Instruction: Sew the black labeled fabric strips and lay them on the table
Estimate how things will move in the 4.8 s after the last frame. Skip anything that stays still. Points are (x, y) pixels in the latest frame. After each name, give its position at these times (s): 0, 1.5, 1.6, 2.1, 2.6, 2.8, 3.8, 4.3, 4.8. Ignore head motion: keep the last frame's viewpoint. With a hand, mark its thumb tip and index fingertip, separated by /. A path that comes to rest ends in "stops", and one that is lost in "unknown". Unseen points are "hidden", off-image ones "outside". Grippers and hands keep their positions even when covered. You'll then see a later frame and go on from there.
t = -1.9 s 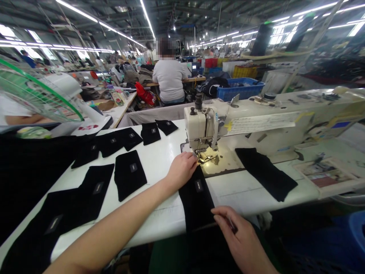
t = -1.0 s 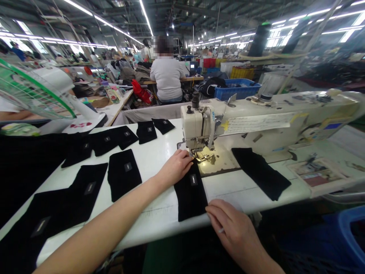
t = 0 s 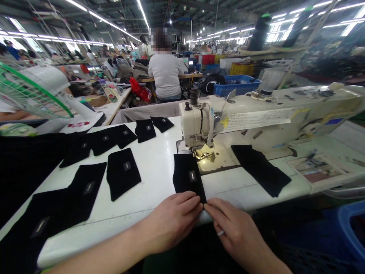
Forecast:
black labeled fabric strip: (188, 179) (181, 147) (180, 145) (178, 141) (178, 141) (178, 140) (157, 154) (136, 166) (136, 166)
black labeled fabric strip: (261, 170) (261, 170) (261, 170) (261, 170) (261, 170) (261, 170) (259, 167) (280, 147) (212, 204)
small thread snips: (220, 232) hidden hidden hidden (272, 183) (291, 192) (285, 190) (323, 185) (249, 218)
left hand: (199, 220)/(206, 212) (191, 170)/(194, 167) (190, 167)/(194, 164) (190, 162)/(193, 157) stops
right hand: (223, 220)/(205, 207) (202, 169)/(196, 166) (203, 169)/(196, 166) (219, 178)/(209, 171) (263, 176)/(257, 169) (280, 187)/(272, 173) (270, 185)/(265, 188) (299, 172)/(283, 158) (225, 211)/(224, 220)

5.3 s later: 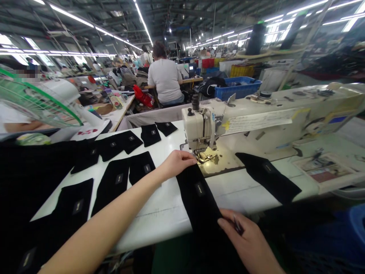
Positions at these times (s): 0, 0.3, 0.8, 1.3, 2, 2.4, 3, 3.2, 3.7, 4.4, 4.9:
black labeled fabric strip: (198, 199) (196, 194) (194, 190) (195, 188) (194, 187) (194, 177) (190, 166) (189, 162) (187, 153) (181, 142) (181, 142)
small thread snips: (237, 226) (226, 221) (228, 231) (226, 226) (223, 226) (225, 231) hidden hidden hidden hidden (213, 187)
left hand: (197, 161)/(197, 164) (197, 161)/(195, 161) (196, 164)/(198, 163) (196, 162)/(197, 162) (194, 163)/(197, 160) (204, 221)/(211, 217) (201, 203)/(206, 197) (199, 195)/(204, 191) (196, 180)/(201, 177) (194, 164)/(198, 162) (194, 164)/(198, 161)
right hand: (219, 218)/(213, 212) (214, 216)/(208, 210) (221, 215)/(209, 212) (219, 213)/(209, 210) (222, 213)/(208, 209) (231, 222)/(209, 207) (219, 200)/(203, 191) (214, 190)/(202, 184) (208, 175)/(199, 172) (212, 175)/(203, 172) (217, 185)/(205, 177)

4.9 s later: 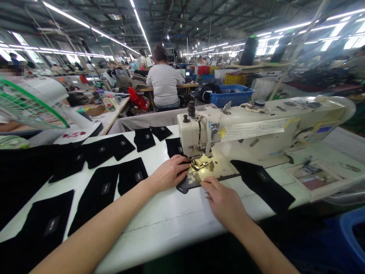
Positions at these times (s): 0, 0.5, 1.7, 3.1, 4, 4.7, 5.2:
black labeled fabric strip: (176, 149) (173, 156) (168, 179) (127, 194) (90, 215) (48, 258) outside
left hand: (189, 171)/(193, 168) (184, 180)/(190, 172) (173, 216)/(185, 207) (129, 224)/(131, 226) (77, 234)/(70, 225) outside outside
right hand: (213, 194)/(201, 186) (217, 191)/(207, 183) (204, 183)/(198, 177) (126, 170)/(131, 165) (86, 190)/(93, 182) (55, 225)/(69, 215) outside

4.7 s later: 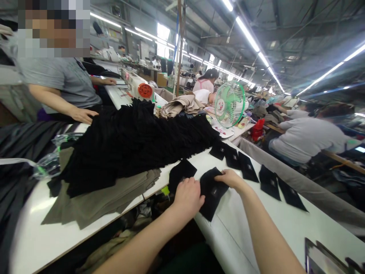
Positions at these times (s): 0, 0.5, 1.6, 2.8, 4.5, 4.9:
black labeled fabric strip: (212, 192) (181, 184) (192, 161) stops
black labeled fabric strip: (291, 194) (291, 194) (280, 187) (253, 190) (224, 153) (242, 179)
black labeled fabric strip: (269, 183) (269, 183) (261, 172) hidden hidden hidden
left hand: (201, 195)/(197, 188) (171, 190)/(167, 191) (272, 194)/(277, 186) (249, 201)/(250, 201) (223, 170)/(220, 164) (235, 184)/(237, 171)
right hand: (212, 175)/(215, 175) (184, 165)/(187, 163) (274, 192)/(279, 192) (265, 180)/(268, 179) (225, 143)/(226, 143) (255, 177)/(258, 171)

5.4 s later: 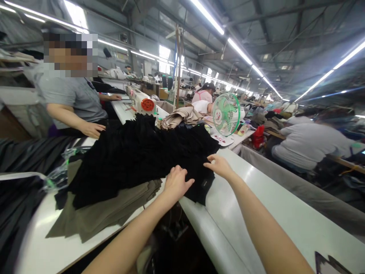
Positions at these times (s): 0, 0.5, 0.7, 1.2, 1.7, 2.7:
black labeled fabric strip: (200, 181) (195, 185) (202, 187) (210, 189) (208, 185) (189, 124)
left hand: (191, 181)/(187, 179) (192, 186)/(184, 164) (206, 183)/(200, 165) (200, 170)/(200, 165) (193, 180)/(183, 144) unknown
right hand: (203, 162)/(204, 161) (199, 168)/(201, 168) (210, 171)/(211, 167) (231, 178)/(222, 181) (214, 199)/(215, 196) (189, 129)/(193, 122)

